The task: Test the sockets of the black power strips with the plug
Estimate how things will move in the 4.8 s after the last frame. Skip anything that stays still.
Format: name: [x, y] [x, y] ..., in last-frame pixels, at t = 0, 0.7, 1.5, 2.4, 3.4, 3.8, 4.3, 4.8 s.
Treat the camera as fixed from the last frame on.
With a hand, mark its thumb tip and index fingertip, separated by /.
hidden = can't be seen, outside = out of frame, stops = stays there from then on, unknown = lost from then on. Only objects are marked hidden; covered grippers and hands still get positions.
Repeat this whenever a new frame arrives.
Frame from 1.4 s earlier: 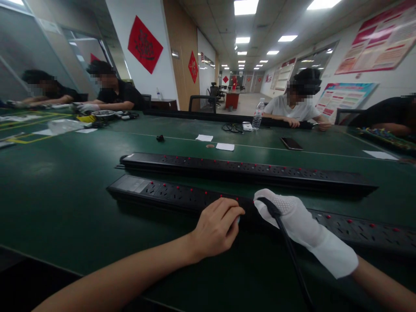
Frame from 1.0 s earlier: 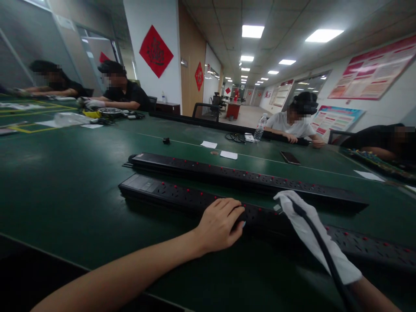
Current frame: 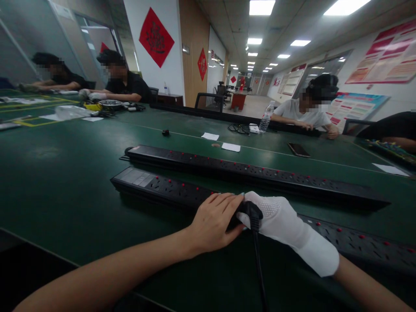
black plug with cord: [252, 212] [252, 214] [252, 213] [253, 214] [243, 196] [241, 195] [243, 199] [230, 210]
left hand: [243, 225]/[245, 197] [241, 222]/[244, 199] [241, 223]/[245, 200] [242, 225]/[245, 200] [229, 223]/[230, 175] [228, 222]/[229, 179] [228, 220]/[228, 190] [226, 219]/[228, 193]
right hand: [243, 213]/[242, 204] [247, 216]/[246, 205] [246, 215]/[247, 207] [245, 214]/[246, 206] [231, 192]/[235, 199] [228, 192]/[228, 193] [229, 192]/[233, 199] [224, 202]/[227, 195]

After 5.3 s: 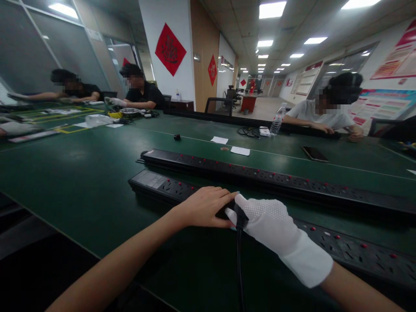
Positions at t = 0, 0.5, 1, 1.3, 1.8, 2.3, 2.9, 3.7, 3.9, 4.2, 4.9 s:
black plug with cord: [240, 216] [240, 214] [240, 214] [240, 214] [240, 214] [240, 214] [240, 213] [240, 213] [240, 214] [240, 215] [233, 197]
left hand: [235, 224]/[237, 197] [233, 229]/[239, 198] [233, 228]/[237, 199] [233, 228]/[236, 201] [232, 228]/[233, 202] [231, 223]/[235, 202] [231, 221]/[237, 201] [229, 222]/[239, 199] [229, 223]/[238, 200] [228, 223]/[237, 197] [220, 223]/[222, 196]
right hand: [234, 209]/[237, 200] [232, 212]/[235, 200] [232, 211]/[235, 198] [234, 213]/[235, 195] [233, 214]/[235, 198] [232, 212]/[235, 200] [232, 211]/[236, 202] [233, 211]/[236, 204] [233, 211]/[235, 203] [233, 210]/[234, 201] [223, 195]/[228, 197]

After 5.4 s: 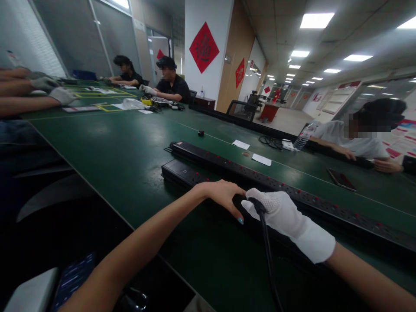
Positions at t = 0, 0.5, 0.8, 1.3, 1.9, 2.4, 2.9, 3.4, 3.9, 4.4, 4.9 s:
black plug with cord: [257, 206] [262, 202] [253, 215] [253, 213] [252, 213] [253, 213] [253, 212] [253, 213] [252, 212] stops
left hand: [243, 222]/[248, 203] [243, 221]/[248, 201] [241, 219]/[249, 200] [239, 217]/[250, 203] [243, 197]/[249, 193] [243, 195]/[236, 199] [244, 194]/[231, 200] [244, 194]/[229, 199] stops
right hand: [247, 204]/[250, 203] [251, 202]/[254, 203] [245, 212]/[247, 204] [250, 215]/[247, 209] [251, 217]/[246, 207] [250, 217]/[245, 206] [249, 217]/[246, 207] [249, 217]/[247, 207] [247, 213]/[248, 204] [244, 213]/[251, 206] [245, 210]/[252, 211]

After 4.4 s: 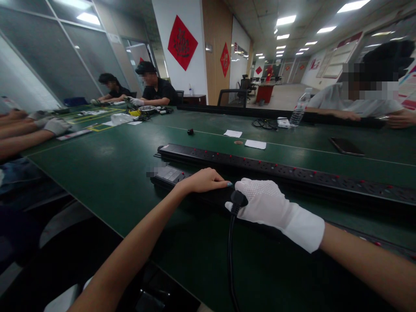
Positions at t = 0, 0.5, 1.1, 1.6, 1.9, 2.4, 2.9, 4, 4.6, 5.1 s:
black plug with cord: [238, 200] [237, 200] [239, 198] [255, 187] [252, 172] [219, 185] [222, 190] stops
left hand: [229, 183]/[216, 190] [230, 183]/[216, 190] [230, 183]/[217, 191] [230, 181]/[217, 190] [225, 175]/[218, 181] [220, 172]/[212, 176] [220, 178]/[222, 179] [220, 178]/[217, 183] stops
right hand: [230, 203]/[239, 194] [230, 199]/[241, 198] [229, 203]/[241, 195] [243, 182]/[243, 181] [239, 168]/[239, 174] [211, 189]/[218, 182] [213, 195]/[217, 188] [215, 198]/[217, 188] stops

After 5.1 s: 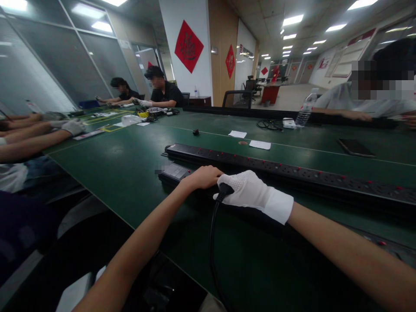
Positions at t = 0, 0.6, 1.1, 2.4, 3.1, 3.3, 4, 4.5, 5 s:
left hand: [223, 179]/[224, 182] [222, 179]/[224, 181] [223, 179]/[223, 182] [225, 173]/[228, 172] [226, 168]/[229, 169] [226, 169]/[229, 170] [227, 171]/[229, 174] [227, 170]/[228, 175] [228, 174]/[229, 176]

